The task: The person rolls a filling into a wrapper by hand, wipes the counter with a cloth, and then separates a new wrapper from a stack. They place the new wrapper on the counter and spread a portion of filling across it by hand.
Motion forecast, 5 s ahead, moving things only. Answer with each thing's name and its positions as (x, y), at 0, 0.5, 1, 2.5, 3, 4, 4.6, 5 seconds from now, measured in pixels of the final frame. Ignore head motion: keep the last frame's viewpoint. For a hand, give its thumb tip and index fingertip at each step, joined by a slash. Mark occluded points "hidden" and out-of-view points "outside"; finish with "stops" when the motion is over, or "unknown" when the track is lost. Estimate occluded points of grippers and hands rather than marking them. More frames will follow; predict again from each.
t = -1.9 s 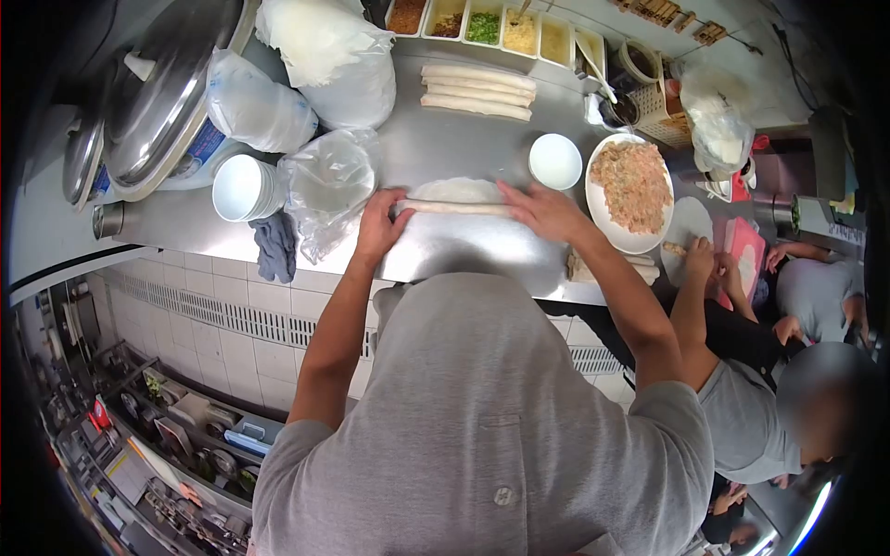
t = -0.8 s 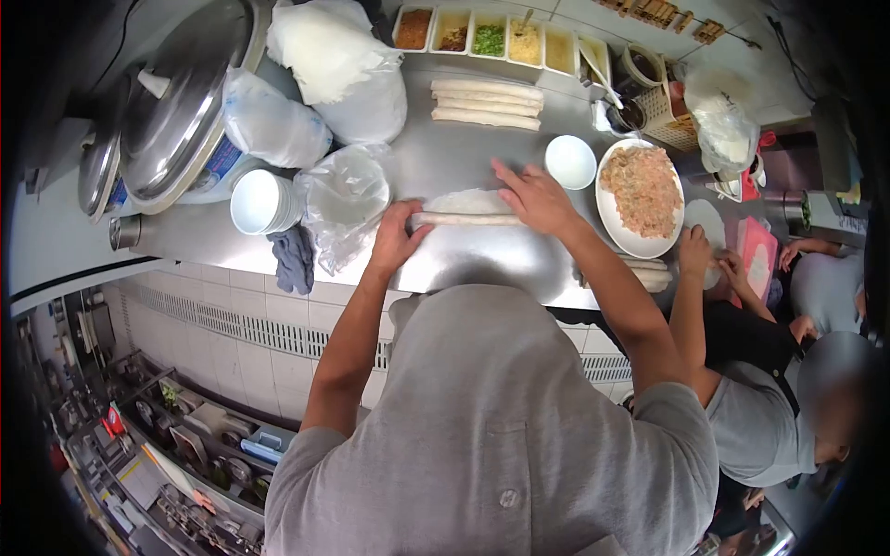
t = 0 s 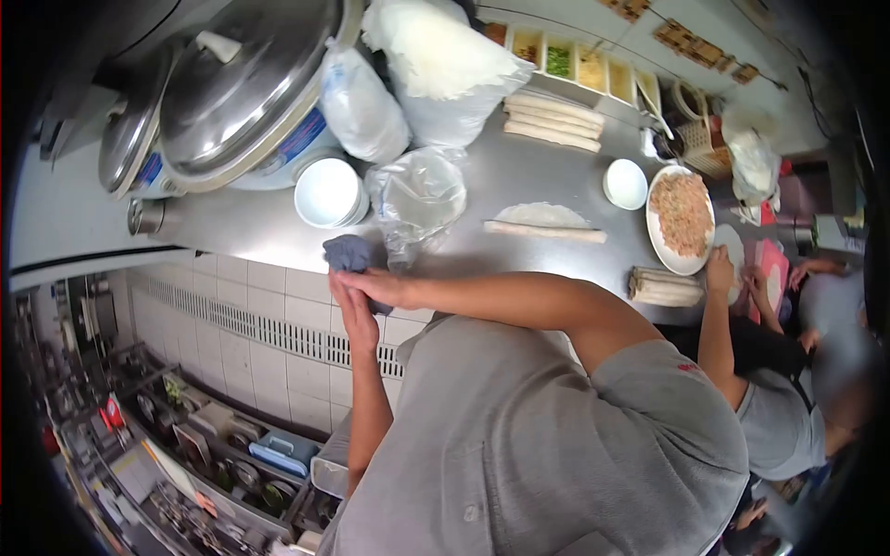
dark blue-gray cloth: (352, 260) (377, 246) (345, 245) (356, 248) stops
left hand: (352, 279)/(352, 270) (342, 242)/(363, 237) (323, 235)/(316, 235) (520, 239)/(519, 223) (521, 240)/(521, 227) (518, 223)/(523, 219) (526, 230)/(526, 219) (536, 235)/(538, 218)
right hand: (336, 276)/(335, 286) (378, 304)/(373, 265) (588, 250)/(586, 233) (582, 247)/(583, 236) (577, 246)/(579, 236) (568, 238)/(564, 229) (565, 232)/(563, 224) (558, 236)/(558, 224)

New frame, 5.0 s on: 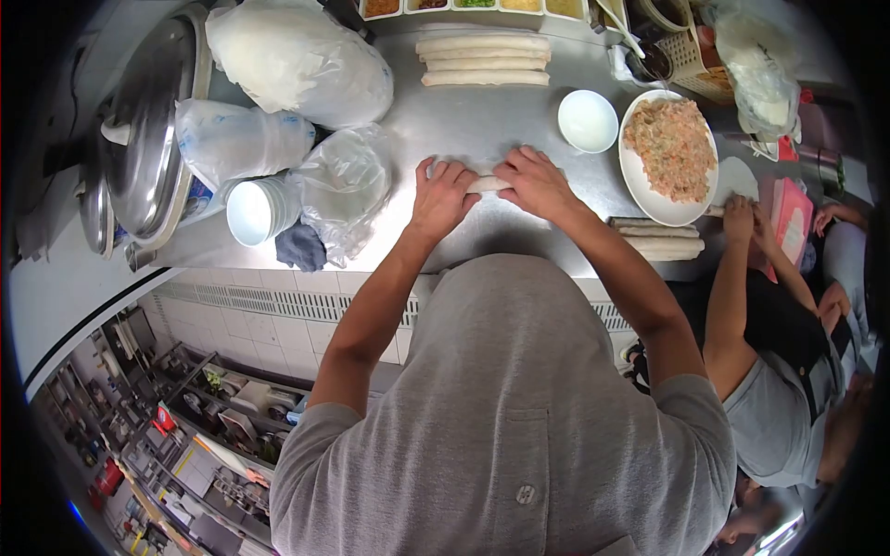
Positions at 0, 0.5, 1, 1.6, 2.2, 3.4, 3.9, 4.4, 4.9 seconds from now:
long filled wrapper roll: (485, 183) (485, 184) (478, 179) (489, 170) (484, 152) (503, 191) (496, 180) (502, 197) (562, 237)
left hand: (477, 198)/(476, 179) (470, 196)/(472, 183) (452, 191)/(449, 180) (486, 207)/(484, 172) (487, 176)/(473, 132) (497, 236)/(494, 190) (494, 209)/(485, 172) (473, 169)/(490, 166) (562, 262)/(577, 226)
right hand: (505, 196)/(504, 181) (505, 194)/(504, 183) (508, 180)/(511, 173) (512, 210)/(497, 180) (508, 165)/(490, 135) (526, 232)/(518, 196) (521, 189)/(511, 161) (523, 230)/(514, 213) (559, 215)/(548, 185)

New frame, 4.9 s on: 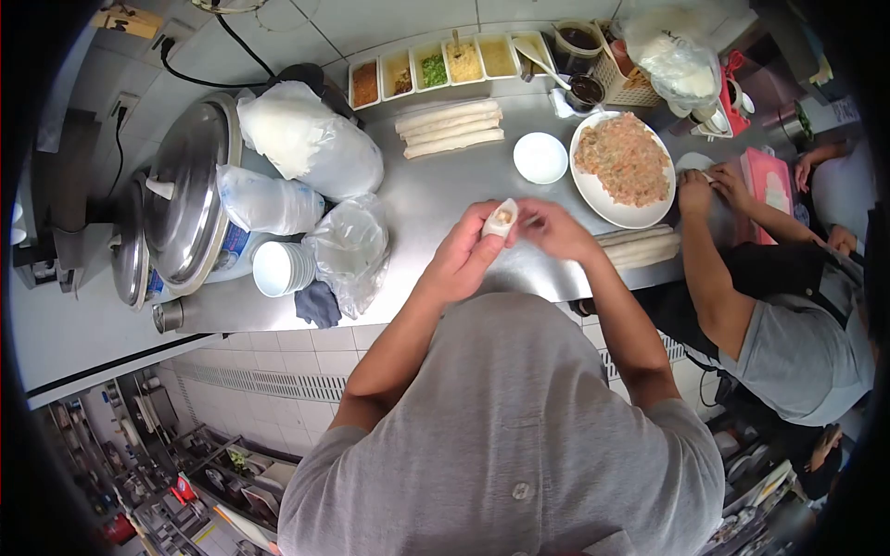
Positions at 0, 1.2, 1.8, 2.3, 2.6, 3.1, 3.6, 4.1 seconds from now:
long filled wrapper roll: (499, 222) (461, 227) (477, 227) (478, 240) (482, 249) (477, 253) (480, 259) (486, 260)
left hand: (502, 240)/(511, 214) (487, 237)/(475, 222) (498, 233)/(492, 217) (500, 239)/(491, 221) (512, 252)/(503, 239) (510, 250)/(497, 243) (517, 261)/(508, 249) (518, 261)/(498, 256)
right hand: (521, 232)/(506, 209) (530, 197)/(522, 148) (494, 250)/(475, 199) (485, 256)/(471, 217) (508, 261)/(484, 216) (519, 266)/(475, 229) (497, 268)/(471, 223) (512, 285)/(482, 238)

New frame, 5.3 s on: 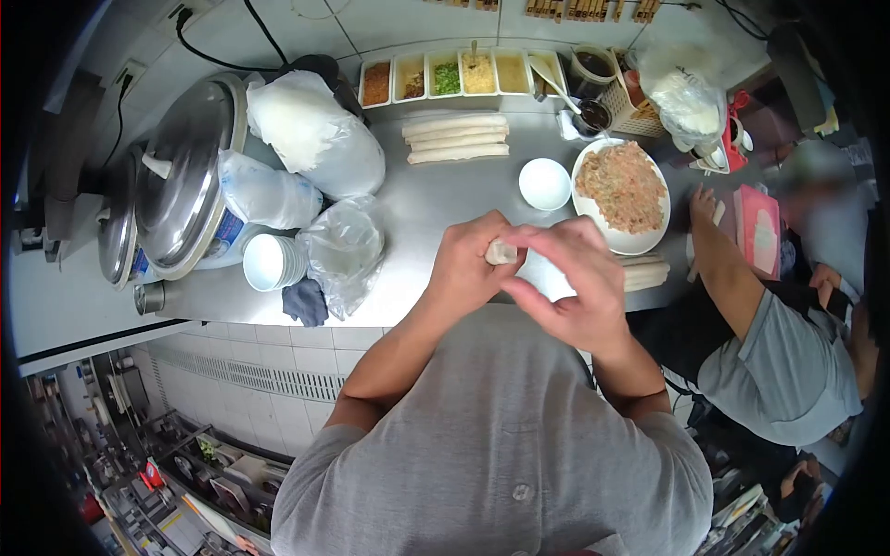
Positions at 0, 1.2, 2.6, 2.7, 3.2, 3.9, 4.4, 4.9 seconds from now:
long filled wrapper roll: (501, 252) (508, 270) (499, 278) (504, 277) (492, 284) (487, 222) (467, 250) (474, 247)
left hand: (521, 248)/(505, 246) (534, 268)/(516, 264) (534, 277)/(512, 273) (534, 276)/(514, 272) (541, 286)/(508, 279) (523, 229)/(515, 220) (512, 252)/(485, 245) (512, 248)/(485, 246)
right hand: (513, 279)/(520, 232) (542, 288)/(518, 267) (539, 289)/(512, 275) (541, 288)/(514, 274) (520, 259)/(489, 294) (474, 259)/(476, 214) (554, 208)/(541, 182) (544, 205)/(539, 164)

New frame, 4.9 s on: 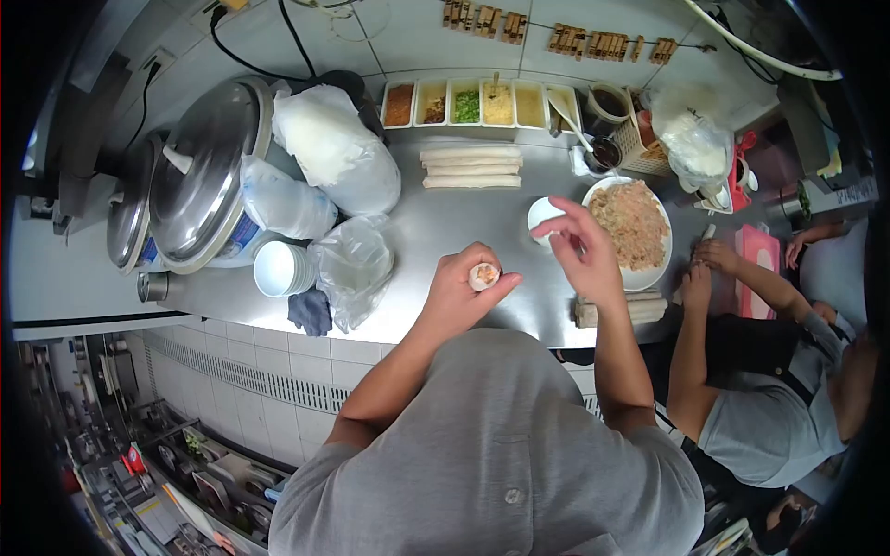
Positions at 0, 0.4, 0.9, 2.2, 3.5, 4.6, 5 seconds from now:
long filled wrapper roll: (484, 277) (488, 282) (478, 291) (485, 279) (488, 289) (494, 305) (491, 304)
left hand: (519, 281)/(494, 276) (514, 281)/(499, 276) (504, 291)/(493, 282) (515, 280)/(500, 278) (513, 285)/(495, 284) (524, 307)/(501, 303) (522, 305)/(496, 302)
right hand: (551, 242)/(550, 202) (514, 301)/(515, 246) (498, 311)/(481, 288) (528, 310)/(497, 276) (522, 307)/(500, 286) (528, 317)/(499, 309) (525, 320)/(493, 309)

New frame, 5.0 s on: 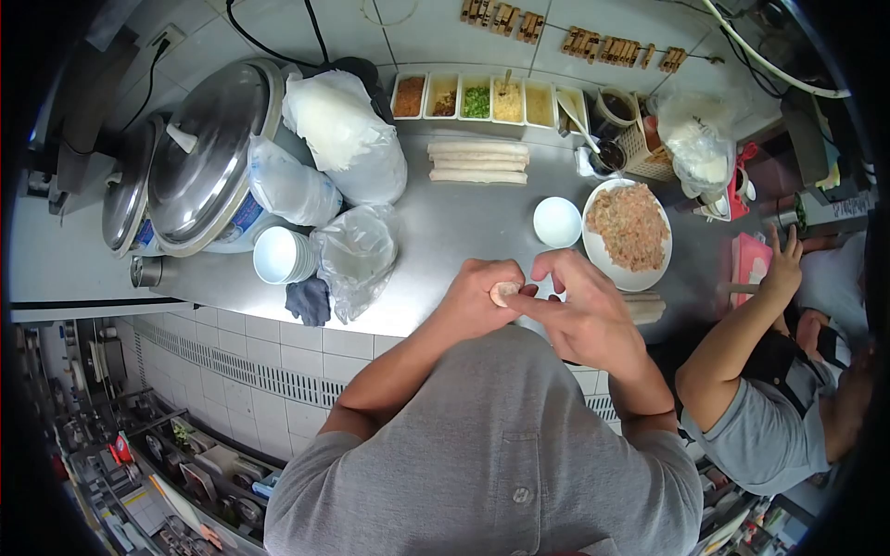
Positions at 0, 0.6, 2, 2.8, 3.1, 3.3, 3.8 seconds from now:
long filled wrapper roll: (503, 295) (508, 296) (503, 298) (502, 261) (503, 250) (485, 241) (497, 172)
left hand: (534, 297)/(509, 293) (536, 295)/(513, 290) (534, 302)/(512, 300) (462, 159)/(459, 157) (498, 258)/(494, 219) (482, 236)/(480, 212) (453, 154)/(447, 156)
right hand: (540, 310)/(511, 298) (549, 308)/(515, 295) (555, 305)/(539, 285) (483, 295)/(491, 292) (484, 285)/(484, 277) (481, 286)/(479, 265) (522, 190)/(526, 176)

